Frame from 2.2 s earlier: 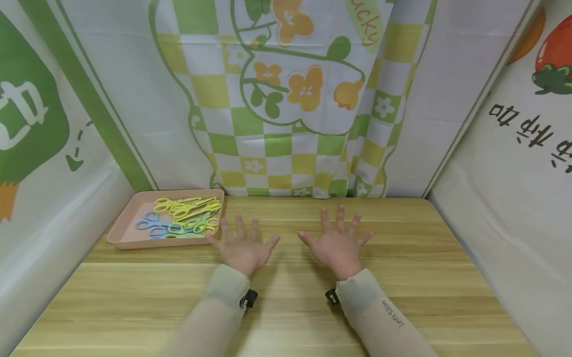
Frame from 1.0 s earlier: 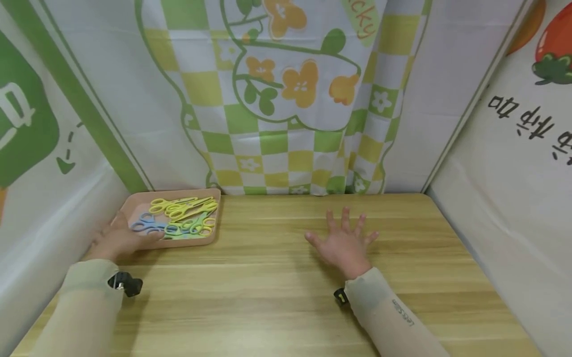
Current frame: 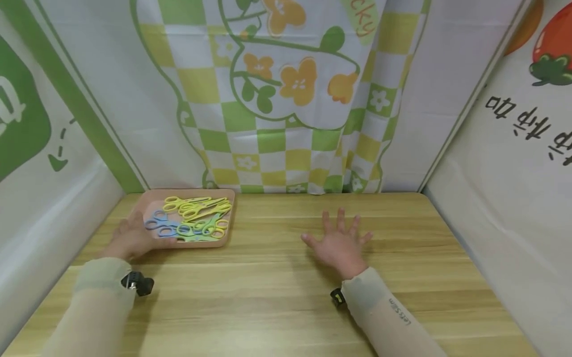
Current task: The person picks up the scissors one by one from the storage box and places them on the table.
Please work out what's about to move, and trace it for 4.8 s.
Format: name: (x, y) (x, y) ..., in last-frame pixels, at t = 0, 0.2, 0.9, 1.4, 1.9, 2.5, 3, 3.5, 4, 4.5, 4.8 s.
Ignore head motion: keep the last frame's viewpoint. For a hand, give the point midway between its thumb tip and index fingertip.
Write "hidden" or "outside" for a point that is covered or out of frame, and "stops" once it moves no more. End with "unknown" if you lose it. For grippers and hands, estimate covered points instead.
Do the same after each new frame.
pink plastic tray: (183, 218) (190, 218) (208, 222) stops
left hand: (154, 223) (161, 225) (174, 229) (164, 230) (165, 232) (167, 240) stops
right hand: (305, 220) (305, 220) (298, 221) (282, 216) (245, 224) (235, 229) (234, 230) (239, 230) (240, 226) (245, 226) (248, 228)

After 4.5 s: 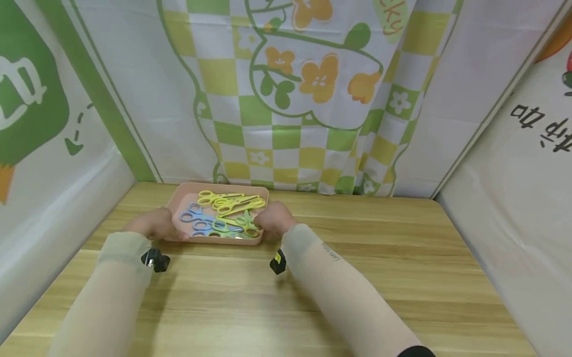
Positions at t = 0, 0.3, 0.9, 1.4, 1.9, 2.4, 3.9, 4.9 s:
light green scissors: (248, 222) (251, 223) (262, 219) (287, 215) (324, 213) stops
left hand: (175, 232) (175, 231) (175, 231) (172, 220) (171, 223) stops
right hand: (255, 223) (259, 225) (266, 223) (291, 220) (328, 218) (335, 219) (333, 215) (313, 198)

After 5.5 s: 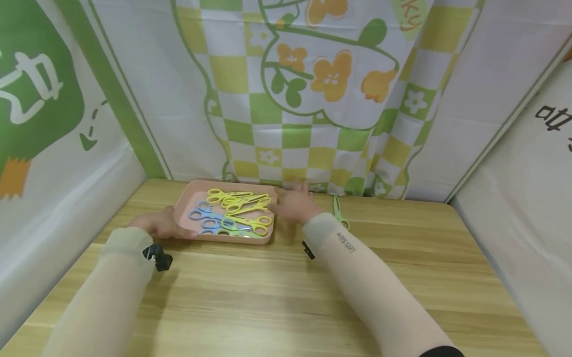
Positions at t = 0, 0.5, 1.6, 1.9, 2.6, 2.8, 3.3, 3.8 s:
right hand: (264, 195) (256, 212) (262, 207) stops

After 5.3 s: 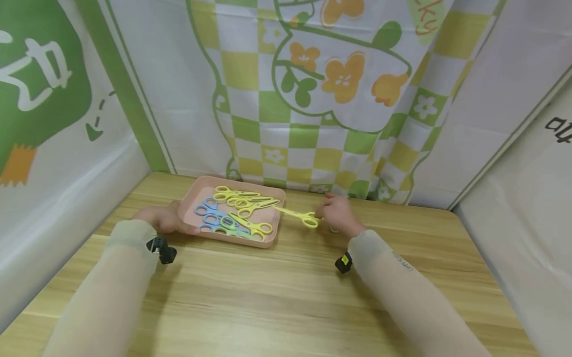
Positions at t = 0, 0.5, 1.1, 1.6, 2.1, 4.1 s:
yellow scissors: (301, 216) (345, 215) (386, 221) (378, 225) (374, 224) (363, 221)
right hand: (309, 211) (356, 215) (395, 225) (375, 224) (364, 229) (350, 211)

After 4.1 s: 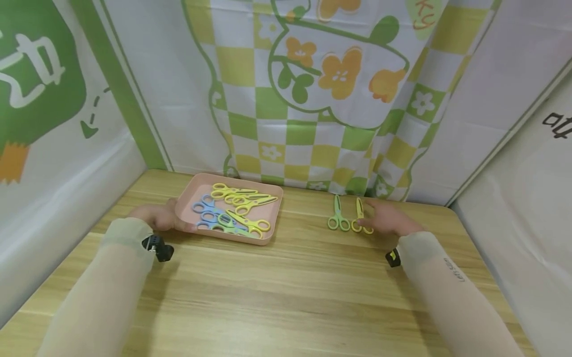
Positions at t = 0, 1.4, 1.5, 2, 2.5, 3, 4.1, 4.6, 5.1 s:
yellow scissors: (251, 223) (251, 223) (246, 221) (250, 223) (250, 222) (252, 224) (256, 220) (259, 218) (277, 211)
right hand: (348, 208) (248, 231) (249, 228) (257, 219) (261, 223) (264, 221) (269, 216) (271, 216) (281, 215)

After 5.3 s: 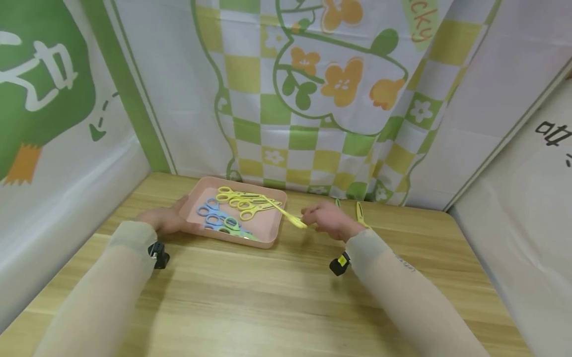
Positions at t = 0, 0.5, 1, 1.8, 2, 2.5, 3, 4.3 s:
yellow scissors: (291, 218) (347, 222) (386, 230) (388, 229) stops
right hand: (293, 219) (349, 230) (394, 241) (394, 238) (393, 236) (392, 234) (394, 233) (253, 235)

